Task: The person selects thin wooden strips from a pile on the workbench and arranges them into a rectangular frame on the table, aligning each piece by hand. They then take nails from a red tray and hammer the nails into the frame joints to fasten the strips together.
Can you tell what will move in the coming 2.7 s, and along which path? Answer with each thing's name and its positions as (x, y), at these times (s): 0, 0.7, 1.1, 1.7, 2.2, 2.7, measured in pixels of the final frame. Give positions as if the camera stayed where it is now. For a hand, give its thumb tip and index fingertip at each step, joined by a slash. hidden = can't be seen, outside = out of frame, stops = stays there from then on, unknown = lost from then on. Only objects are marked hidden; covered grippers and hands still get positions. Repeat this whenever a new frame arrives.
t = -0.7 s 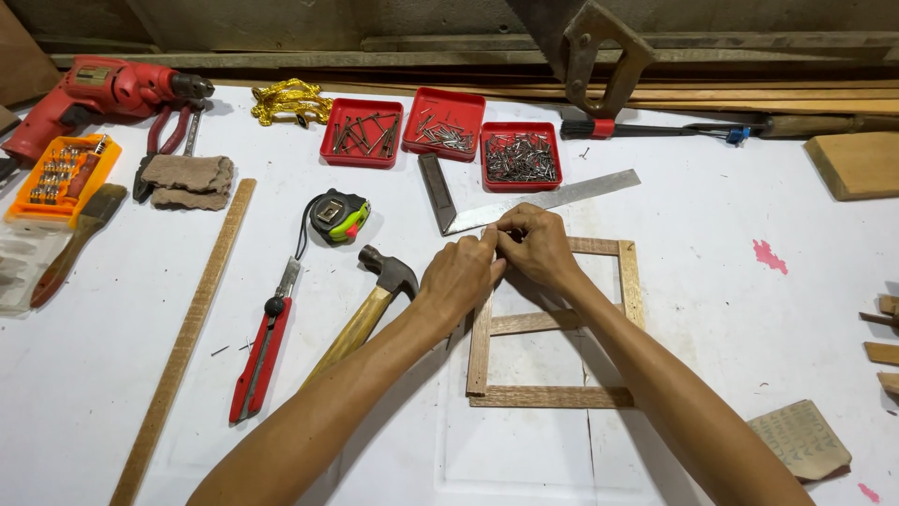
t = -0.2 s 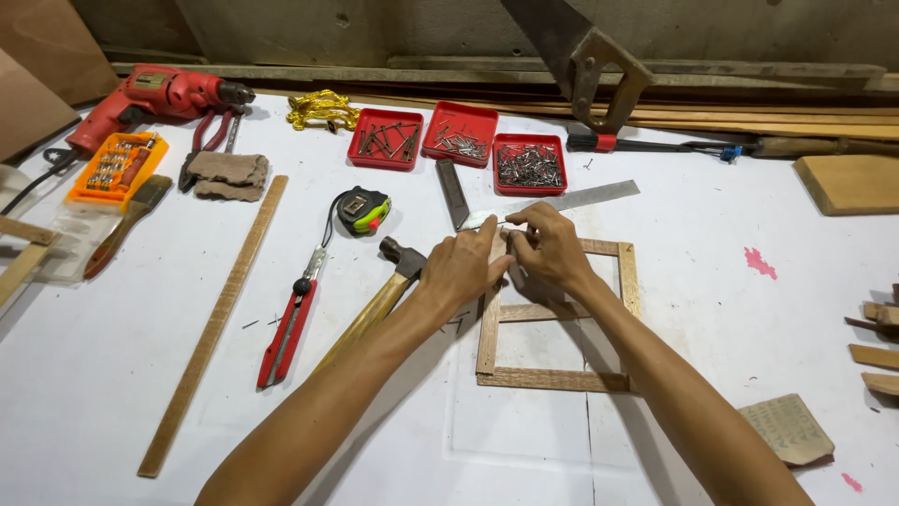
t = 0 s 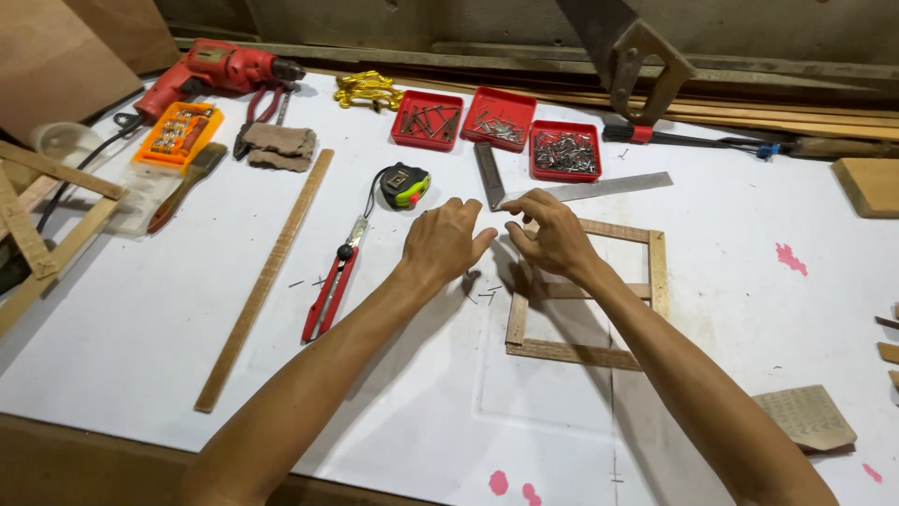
claw hammer with wooden handle: (411, 279) (418, 281) (433, 268) (468, 244) (484, 226) (485, 241)
left hand: (496, 236)/(471, 218) (435, 283)/(419, 271) (463, 240)/(453, 244) (509, 214)/(505, 201) (523, 206)/(523, 177) (518, 219)/(525, 189)
right hand: (509, 227)/(503, 210) (467, 263)/(448, 236) (519, 221)/(522, 201) (523, 237)/(543, 210) (522, 234)/(540, 211) (523, 239)/(544, 217)

